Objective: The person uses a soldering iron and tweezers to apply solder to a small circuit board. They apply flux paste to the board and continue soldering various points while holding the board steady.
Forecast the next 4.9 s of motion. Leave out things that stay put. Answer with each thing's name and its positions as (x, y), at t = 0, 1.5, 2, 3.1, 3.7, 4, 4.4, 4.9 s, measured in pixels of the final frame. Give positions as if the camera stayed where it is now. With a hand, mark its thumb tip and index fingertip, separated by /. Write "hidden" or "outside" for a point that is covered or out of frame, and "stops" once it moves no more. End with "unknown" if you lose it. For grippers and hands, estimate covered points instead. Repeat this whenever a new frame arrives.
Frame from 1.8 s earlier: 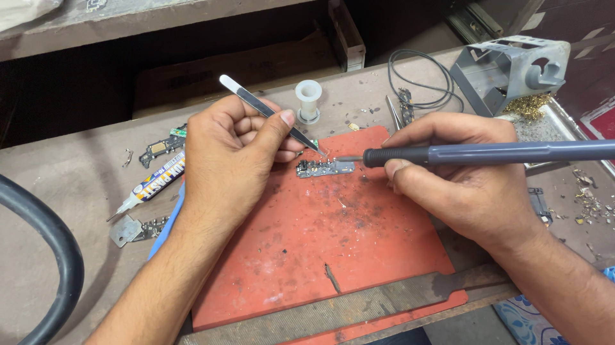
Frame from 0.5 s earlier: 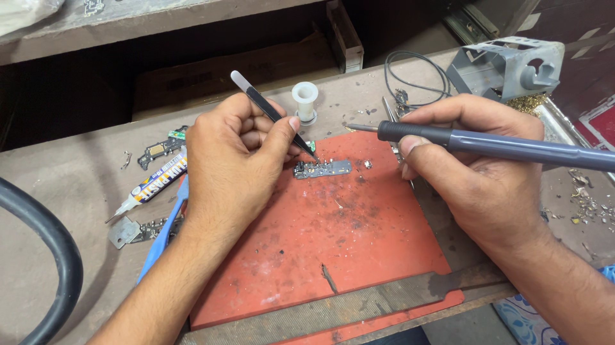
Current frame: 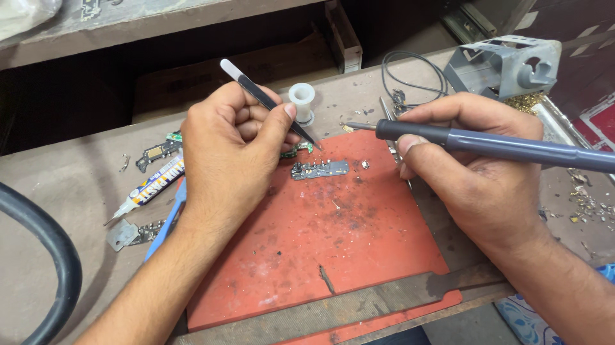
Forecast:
black tweezers with silver end: (271, 104) (272, 118) (269, 120) (268, 119) (268, 115) (270, 110) (273, 108) (254, 103)
blue and black soldering iron: (485, 144) (477, 147) (466, 163) (460, 166) (479, 150) (480, 148) (479, 149) (471, 155)
left hand: (287, 103)/(281, 109) (289, 119)/(284, 127) (286, 119)/(281, 126) (285, 119)/(280, 126) (283, 114)/(280, 119) (286, 109)/(283, 114) (286, 108)/(280, 110) (272, 104)/(267, 111)
right hand: (409, 141)/(404, 125) (398, 148)/(392, 137) (380, 175)/(374, 161) (375, 177)/(369, 163) (399, 149)/(391, 135) (402, 147)/(395, 132) (401, 148)/(394, 132) (391, 157)/(383, 140)

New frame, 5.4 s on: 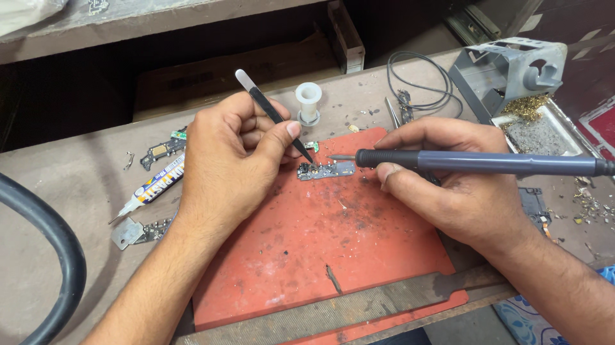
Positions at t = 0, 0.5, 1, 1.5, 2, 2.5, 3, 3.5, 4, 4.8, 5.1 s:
blue and black soldering iron: (466, 162) (464, 161) (466, 161) (461, 163) (458, 163) (456, 165) (455, 164) (453, 163) (458, 160) (448, 173) (449, 172)
right hand: (387, 167)/(378, 155) (385, 167)/(376, 152) (386, 170)/(377, 156) (379, 174)/(375, 157) (378, 175)/(373, 158) (378, 176)/(370, 158) (378, 173)/(373, 158) (384, 169)/(379, 158) (389, 162)/(382, 151) (375, 178)/(372, 162) (375, 180)/(372, 162)

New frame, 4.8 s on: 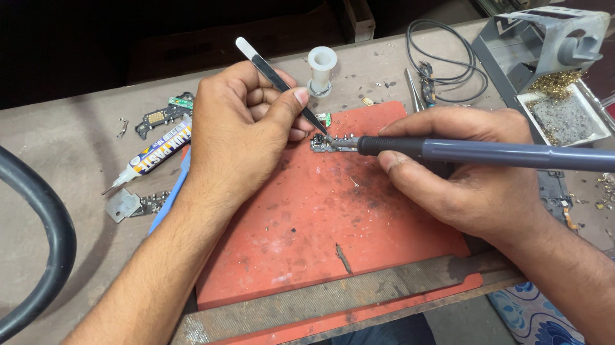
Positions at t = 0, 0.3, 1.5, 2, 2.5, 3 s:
blue and black soldering iron: (473, 152) (474, 151) (472, 156) (468, 157) (466, 167) (468, 163)

